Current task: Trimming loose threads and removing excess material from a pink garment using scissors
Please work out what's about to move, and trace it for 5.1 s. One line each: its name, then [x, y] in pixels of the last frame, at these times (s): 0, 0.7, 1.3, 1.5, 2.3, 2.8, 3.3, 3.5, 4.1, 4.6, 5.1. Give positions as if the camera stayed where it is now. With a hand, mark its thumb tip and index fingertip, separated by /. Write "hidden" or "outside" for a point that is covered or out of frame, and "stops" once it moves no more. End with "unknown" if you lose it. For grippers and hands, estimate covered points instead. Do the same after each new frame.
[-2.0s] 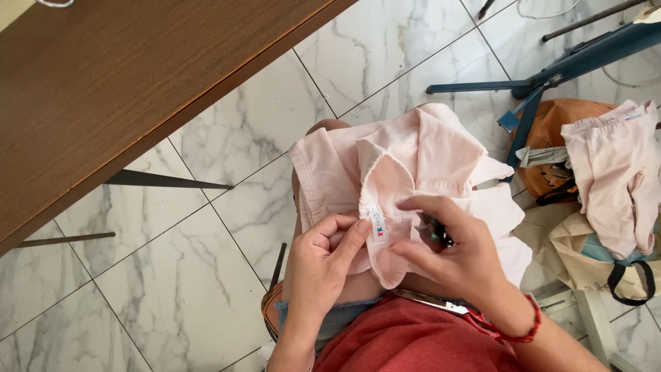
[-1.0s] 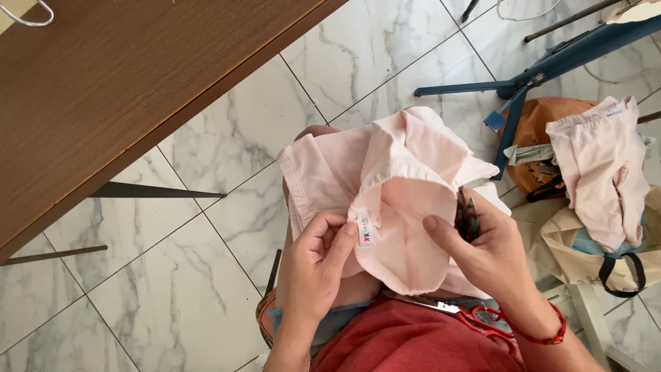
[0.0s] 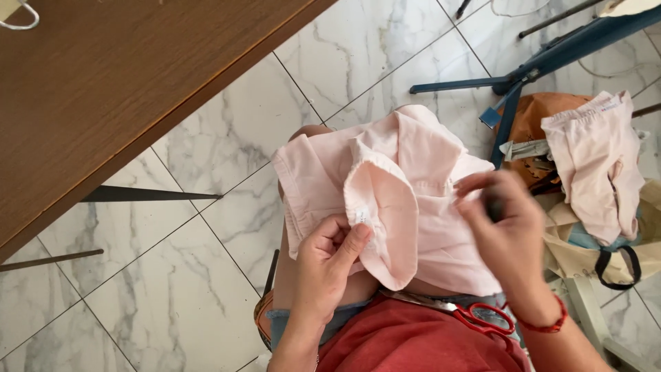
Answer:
pale pink pants: [408, 191] [498, 204] [498, 214] [415, 194] [382, 190] [397, 181] [396, 183] [394, 180] [389, 176] [388, 172] [395, 174]
green thread snips: [494, 205] [652, 234] outside outside [532, 177] [530, 198] [531, 195] [510, 195] [527, 187] [436, 266] [519, 190]
left hand: [365, 229]/[365, 234] [468, 198]/[438, 221] [430, 191]/[395, 226] [316, 200]/[304, 188] [348, 229]/[338, 214] [524, 220]/[480, 175] [453, 187]/[461, 194] [428, 175]/[436, 185] [470, 196]/[446, 140] [466, 171]/[447, 125] [479, 174]/[446, 120]
right hand: [464, 204]/[460, 195] [586, 219]/[605, 220] outside outside/[604, 211] [513, 167]/[500, 165] [487, 193]/[496, 175] [482, 187]/[496, 175] [476, 194]/[478, 185] [528, 188]/[494, 175] [437, 278]/[441, 269] [508, 198]/[513, 178]

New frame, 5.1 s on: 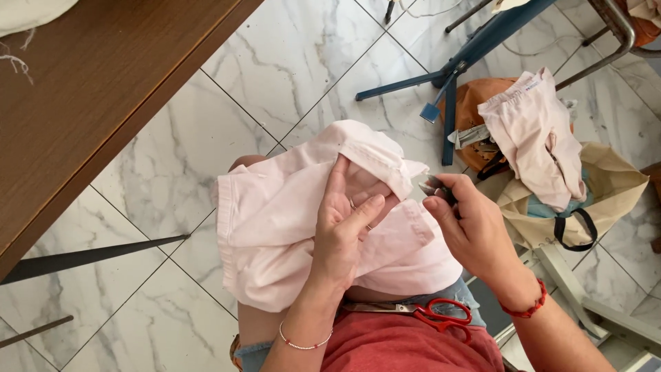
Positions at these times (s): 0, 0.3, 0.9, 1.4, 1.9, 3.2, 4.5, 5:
green thread snips: [439, 190] [432, 191] [429, 191] [455, 202] [484, 171] [460, 194] [426, 196] [414, 195]
left hand: [382, 190]/[352, 140] [393, 209]/[350, 139] [399, 216]/[357, 142] [400, 222]/[360, 147] [396, 228]/[371, 157] [407, 243]/[378, 168] [379, 238]/[340, 158] [388, 241]/[351, 163]
right hand: [430, 199]/[433, 179] [426, 199]/[428, 192] [427, 190]/[427, 194] [415, 211]/[441, 164] [472, 181]/[475, 153] [425, 189]/[428, 180] [424, 206]/[419, 206] [412, 205]/[415, 213]

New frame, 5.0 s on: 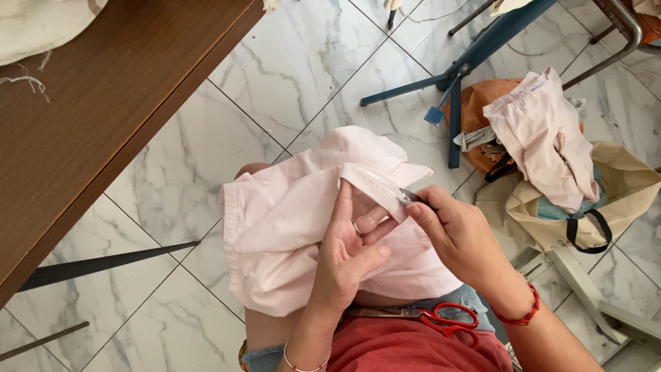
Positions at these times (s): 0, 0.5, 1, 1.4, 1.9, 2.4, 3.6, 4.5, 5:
pale pink pants: [315, 207] [312, 205] [314, 206] [316, 205] [314, 206] [324, 207] [294, 220] [306, 220] [300, 218]
green thread snips: [415, 198] [430, 207] [422, 206] [441, 190] [503, 193] [440, 203] [360, 290] [379, 280] [379, 280]
red-handled scissors: [428, 315] [428, 315] [428, 315] [428, 315] [428, 315] [428, 315] [428, 315] [441, 325] [435, 226]
left hand: [387, 244]/[350, 168] [374, 241]/[342, 158] [382, 249]/[349, 165] [378, 248]/[349, 168] [381, 252]/[351, 176] [401, 296]/[397, 292] [355, 236]/[352, 213] [370, 241]/[340, 190] [360, 225]/[327, 179]
right hand: [413, 208]/[417, 216] [420, 214]/[428, 210] [414, 215]/[420, 207] [446, 194]/[438, 208] [468, 182]/[463, 192] [411, 222]/[399, 217] [385, 279]/[373, 278] [487, 342]/[441, 335] [420, 280]/[446, 242]

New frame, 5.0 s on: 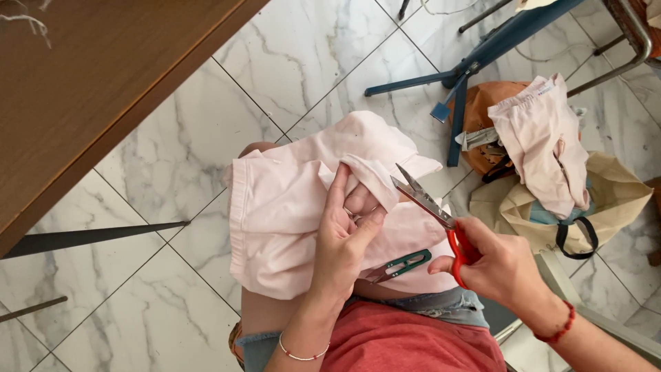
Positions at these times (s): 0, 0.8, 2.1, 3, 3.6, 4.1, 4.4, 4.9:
pale pink pants: [318, 198] [317, 196] [309, 186] [306, 193] [308, 191] [308, 193] [310, 193] [338, 196]
red-handled scissors: [444, 219] [431, 220] [428, 224] [421, 219] [421, 221] [423, 219] [456, 205] [465, 168]
left hand: [383, 208]/[347, 160] [383, 220]/[343, 156] [371, 199]/[340, 192] [380, 207]/[331, 165] [387, 211]/[343, 175] [384, 209]/[341, 172] [385, 211]/[343, 174] [389, 253]/[396, 239]
right hand: [428, 271]/[457, 235] [428, 243]/[448, 242] [419, 256]/[444, 241] [411, 255]/[444, 250] [406, 253]/[440, 245] [414, 247]/[441, 241] [429, 244]/[447, 227] [422, 216]/[441, 202]

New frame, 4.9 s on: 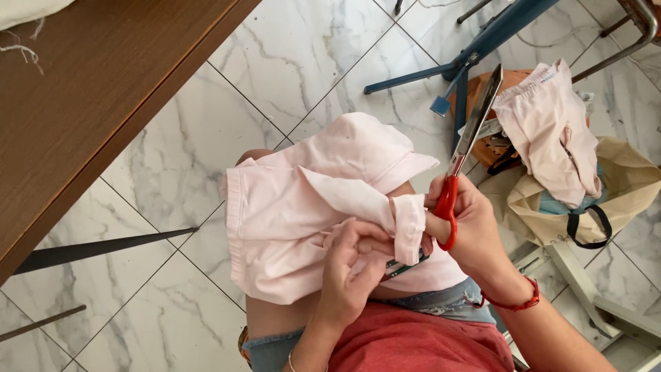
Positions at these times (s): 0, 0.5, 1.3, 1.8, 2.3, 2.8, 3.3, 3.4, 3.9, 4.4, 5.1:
red-handled scissors: [458, 165] [428, 173] [455, 214] [450, 215] [448, 215] [493, 205] [469, 243] [476, 219] [447, 206] [460, 194] [430, 194]
left hand: [380, 256]/[386, 241] [395, 248]/[409, 237] [365, 250]/[340, 164] [374, 250]/[339, 165] [382, 248]/[340, 165] [383, 246]/[340, 166] [290, 187]/[292, 169] [362, 217]/[372, 205] [418, 225]/[409, 224] [353, 236]/[353, 223] [371, 240]/[359, 217]
right hand: [414, 216]/[432, 202] [394, 205]/[418, 198] [438, 255]/[467, 225] [436, 252]/[463, 222] [436, 248]/[466, 231] [464, 246]/[493, 218] [446, 268]/[462, 256] [448, 244]/[464, 243] [415, 246]/[435, 225] [422, 223]/[446, 228] [386, 238]/[410, 222]

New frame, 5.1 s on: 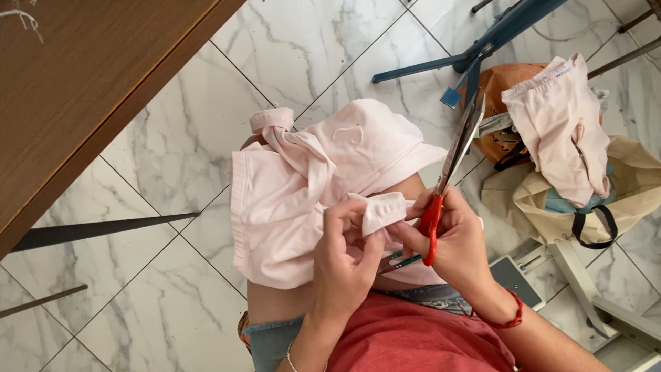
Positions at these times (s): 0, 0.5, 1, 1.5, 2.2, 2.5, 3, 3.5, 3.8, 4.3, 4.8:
red-handled scissors: [442, 186] [438, 182] [432, 179] [459, 239] [451, 239] [452, 238] [443, 227] [447, 233] [439, 226] [443, 229] [433, 221]
left hand: [380, 230]/[369, 206] [348, 227]/[353, 235] [398, 246]/[396, 204] [405, 218]/[389, 191] [412, 229]/[375, 182] [413, 226]/[377, 185] [418, 230]/[381, 185] [405, 222]/[364, 176] [409, 226]/[370, 177] [397, 211]/[379, 178] [405, 222]/[352, 171]
right hand: [394, 229]/[419, 213] [402, 220]/[422, 204] [401, 204]/[414, 192] [447, 285]/[475, 249] [440, 282]/[465, 249] [446, 268]/[465, 256] [427, 267]/[458, 245] [437, 269]/[460, 247] [422, 266]/[451, 237] [430, 264]/[453, 241] [417, 263]/[445, 234]

